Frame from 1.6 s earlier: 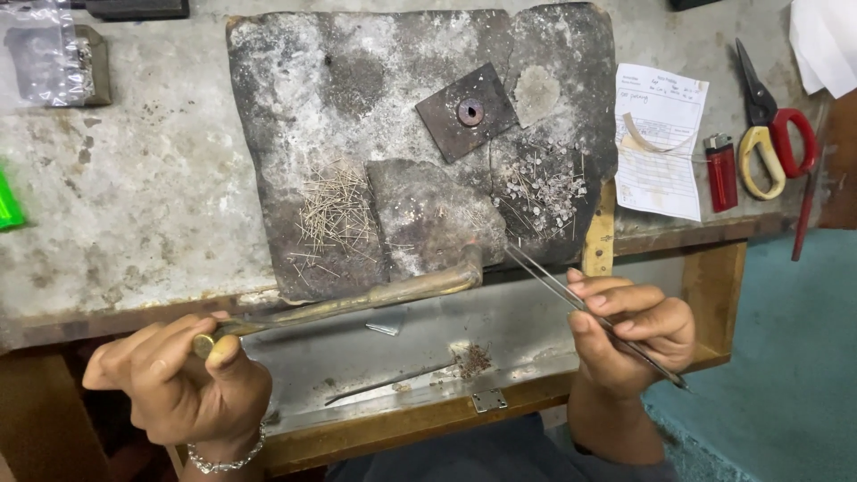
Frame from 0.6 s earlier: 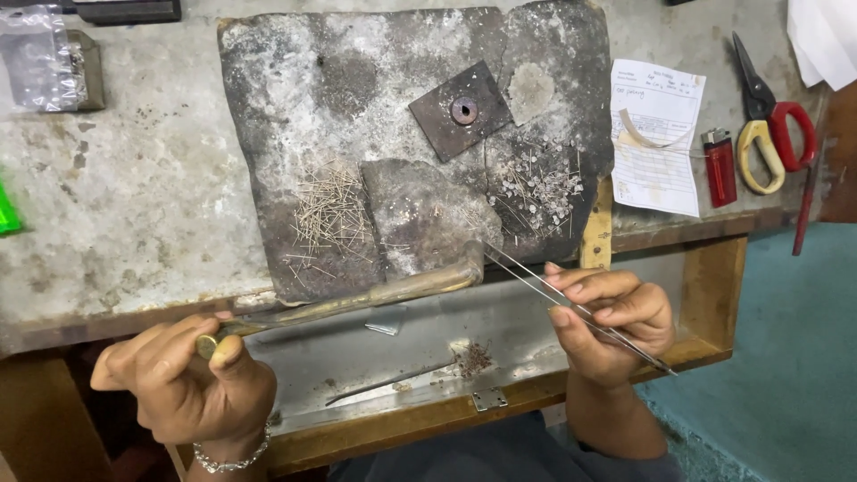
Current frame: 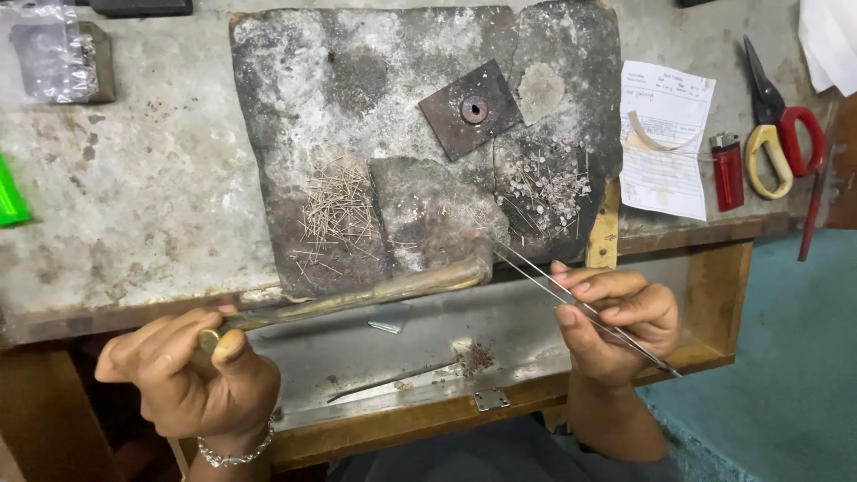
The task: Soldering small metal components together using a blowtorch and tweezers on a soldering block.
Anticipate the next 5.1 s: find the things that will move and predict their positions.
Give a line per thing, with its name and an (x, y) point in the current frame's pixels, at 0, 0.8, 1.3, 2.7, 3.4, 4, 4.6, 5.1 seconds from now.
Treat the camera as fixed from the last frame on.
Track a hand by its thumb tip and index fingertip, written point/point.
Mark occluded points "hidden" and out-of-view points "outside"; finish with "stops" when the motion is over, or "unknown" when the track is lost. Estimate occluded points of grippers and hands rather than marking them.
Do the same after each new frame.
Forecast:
brass blowtorch: (351, 301) (356, 298) (358, 299) (307, 303) (294, 310) (307, 304) (293, 314) (312, 314)
long metal tweezers: (587, 309) (586, 313) (585, 323) (557, 295) stops
left hand: (227, 340)/(211, 329) (235, 333)/(219, 322) (237, 335)/(222, 322) (169, 357)/(158, 343) (144, 356)/(142, 344) (151, 340)/(157, 339) (144, 361)/(138, 346) (176, 355)/(161, 346)
right hand: (565, 315)/(604, 316) (560, 315)/(600, 319) (558, 324)/(598, 330) (521, 293)/(558, 305) (544, 309)/(575, 310) stops

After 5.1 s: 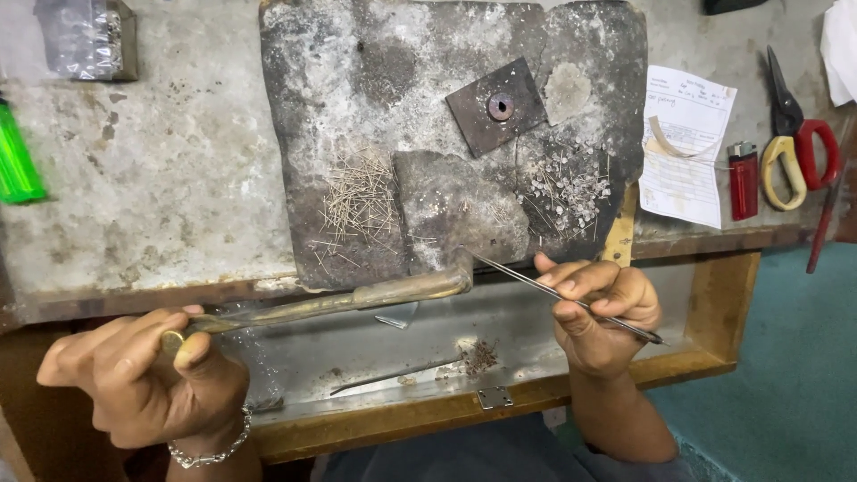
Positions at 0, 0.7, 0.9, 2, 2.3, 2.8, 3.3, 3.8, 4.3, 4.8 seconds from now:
brass blowtorch: (325, 304) (311, 306) (317, 310) (325, 308) (324, 307) (309, 308) (291, 310) (302, 304) (303, 301) (314, 285)
long metal tweezers: (568, 299) (564, 298) (563, 298) (564, 298) (563, 298) (561, 297) (559, 296) (581, 292) (572, 284) (583, 315)
left hand: (191, 340)/(173, 331) (172, 351)/(161, 334) (182, 347)/(166, 334) (191, 340)/(173, 329) (191, 339)/(173, 328) (176, 349)/(161, 330) (159, 357)/(143, 343) (169, 348)/(151, 338) (173, 345)/(154, 333) (184, 328)/(168, 320)
right hand: (561, 310)/(594, 310) (559, 313)/(590, 308) (559, 312)/(591, 309) (558, 315)/(591, 309) (558, 314)/(589, 309) (557, 313)/(590, 308) (558, 313)/(590, 309) (570, 302)/(604, 302) (556, 291)/(595, 296) (570, 328)/(603, 338)

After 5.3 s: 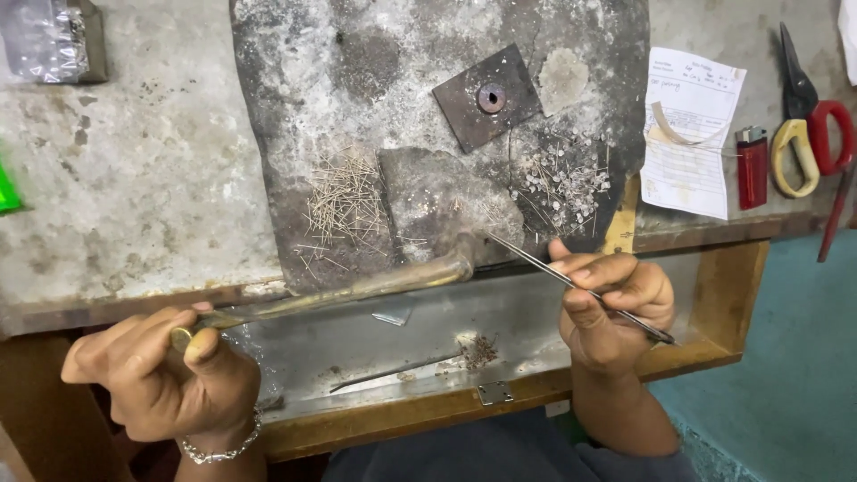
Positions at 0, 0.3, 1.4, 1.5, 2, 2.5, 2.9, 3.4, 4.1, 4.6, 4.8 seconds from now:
brass blowtorch: (329, 297) (331, 301) (334, 306) (332, 307) (336, 304) (336, 305) (335, 305) (329, 307) (304, 308) stops
left hand: (202, 340)/(185, 324) (203, 343)/(186, 323) (205, 339)/(188, 323) (203, 345)/(187, 323) (209, 336)/(192, 323) (209, 336)/(190, 324) (206, 338)/(189, 325) (197, 342)/(184, 326) (174, 353)/(156, 337) stops
right hand: (578, 300)/(606, 300) (575, 303)/(604, 304) (576, 313)/(604, 308) (576, 313)/(605, 307) (576, 314)/(605, 307) (576, 314)/(605, 307) (576, 314)/(605, 307) (578, 313)/(605, 309) (578, 318)/(606, 308) (570, 315)/(602, 303) (568, 318)/(601, 305)

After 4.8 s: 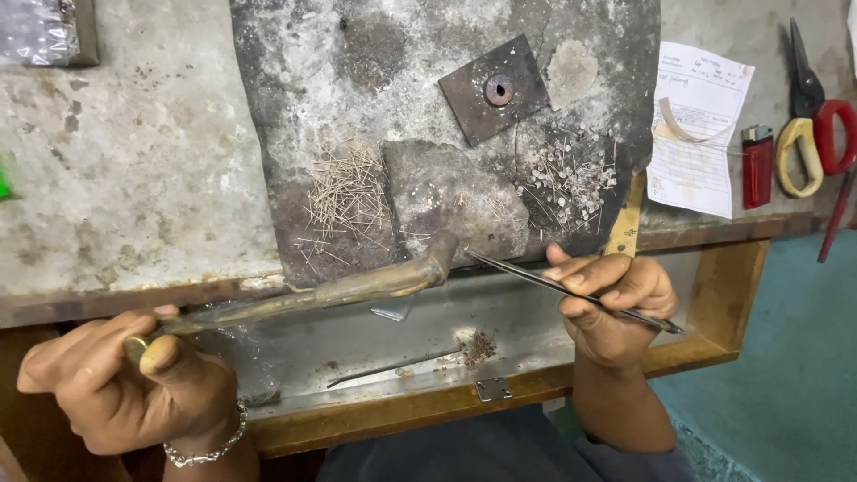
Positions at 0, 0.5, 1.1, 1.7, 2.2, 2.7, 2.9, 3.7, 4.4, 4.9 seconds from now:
brass blowtorch: (297, 301) (296, 302) (296, 299) (301, 290) (303, 289) (304, 288) (305, 288) (338, 289) (354, 293) (356, 293)
long metal tweezers: (574, 292) (587, 289) (598, 280) (572, 302) (568, 305) (566, 308) (564, 306) (597, 297) stops
left hand: (165, 345)/(145, 331) (158, 346)/(141, 335) (159, 340)/(143, 328) (158, 335)/(146, 326) (159, 339)/(151, 325) (159, 336)/(151, 325) (162, 339)/(151, 325) (206, 334)/(191, 316) (228, 327)/(210, 314) (229, 325)/(209, 311)
right hand: (572, 314)/(605, 301) (583, 306)/(618, 296) (568, 287)/(623, 292) (537, 299)/(578, 314) (532, 302)/(571, 313) (529, 310)/(566, 312) (529, 309)/(563, 314) (592, 310)/(623, 312) stops

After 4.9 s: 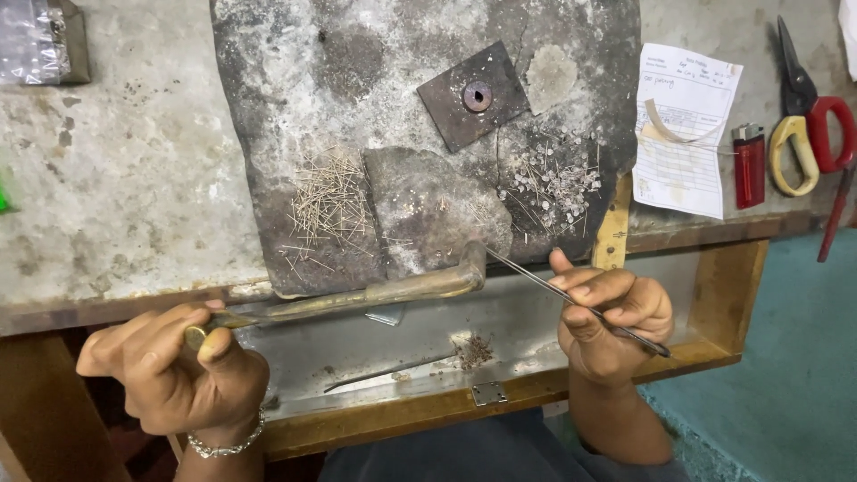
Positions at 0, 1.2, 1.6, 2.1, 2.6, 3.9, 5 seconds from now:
brass blowtorch: (341, 301) (342, 301) (341, 301) (341, 301) (323, 301) (290, 309) (280, 310)
long metal tweezers: (577, 303) (575, 301) (574, 301) (575, 303) (574, 301) (556, 307) (561, 296)
left hand: (214, 334)/(197, 321) (215, 335)/(200, 319) (215, 336)/(197, 321) (214, 336)/(197, 320) (193, 341)/(177, 325) (164, 357)/(150, 338) (143, 363)/(129, 348)
right hand: (576, 320)/(607, 319) (574, 321)/(604, 319) (573, 319)/(604, 318) (574, 321)/(603, 318) (574, 320)/(605, 319) (554, 329)/(589, 325) (528, 302)/(561, 311)

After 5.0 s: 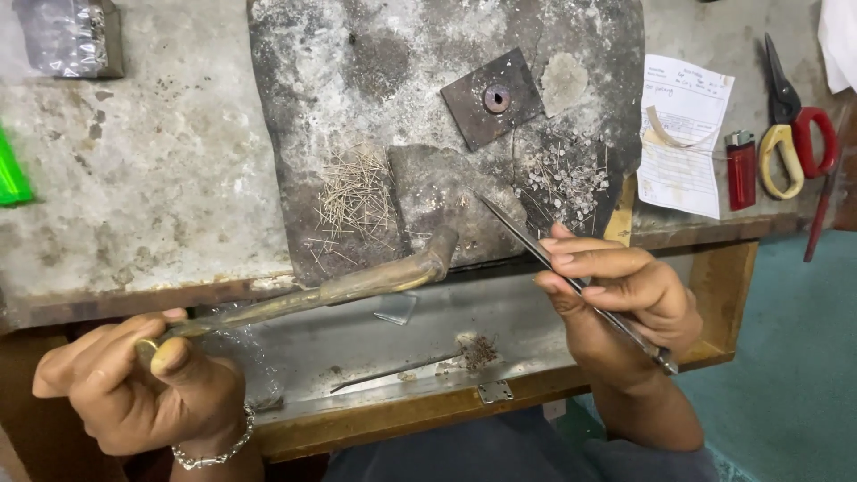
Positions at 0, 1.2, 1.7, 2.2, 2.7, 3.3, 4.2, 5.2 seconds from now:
brass blowtorch: (301, 300) (302, 299) (349, 302) (370, 295) (367, 293) (370, 295) (372, 294) (344, 293)
long metal tweezers: (576, 284) (596, 250) (602, 298) (600, 302) (595, 303) (593, 304) (593, 308) (577, 309)
left hand: (174, 347)/(154, 335) (179, 347)/(157, 332) (221, 341)/(205, 324) (250, 323)/(232, 313) (252, 329)/(229, 309) (257, 323)/(234, 310) (257, 321)/(233, 310) (303, 169)/(243, 218)
right hand: (542, 291)/(577, 296) (569, 252)/(617, 255) (599, 308)/(620, 308) (592, 312)/(617, 311) (587, 321)/(614, 314) (585, 321)/(615, 314) (584, 323)/(613, 317) (572, 324)/(605, 325)

